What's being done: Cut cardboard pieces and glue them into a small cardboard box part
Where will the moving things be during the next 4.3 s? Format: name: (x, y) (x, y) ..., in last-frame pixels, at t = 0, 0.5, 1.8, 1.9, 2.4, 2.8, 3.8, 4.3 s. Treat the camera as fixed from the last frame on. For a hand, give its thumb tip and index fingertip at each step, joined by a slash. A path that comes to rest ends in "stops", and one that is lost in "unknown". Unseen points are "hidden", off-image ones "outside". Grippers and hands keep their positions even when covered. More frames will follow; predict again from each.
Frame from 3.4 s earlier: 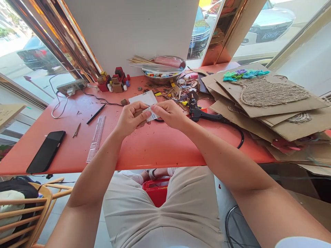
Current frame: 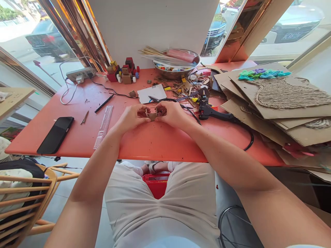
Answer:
small brown and white cardboard strip: (152, 115) (152, 115) (152, 115) (153, 115) (152, 115) (152, 115) (152, 111) (152, 108)
left hand: (150, 121)/(150, 114) (151, 120)/(149, 113) (151, 120)/(150, 114) (152, 120)/(150, 114) (151, 120)/(149, 114) (152, 119)/(151, 112) (158, 120)/(149, 119) (157, 116)/(155, 111)
right hand: (153, 119)/(152, 113) (153, 119)/(152, 113) (155, 119)/(151, 113) (154, 119)/(151, 113) (155, 118)/(151, 114) (154, 117)/(152, 113) (149, 110)/(153, 105) (145, 103)/(152, 98)

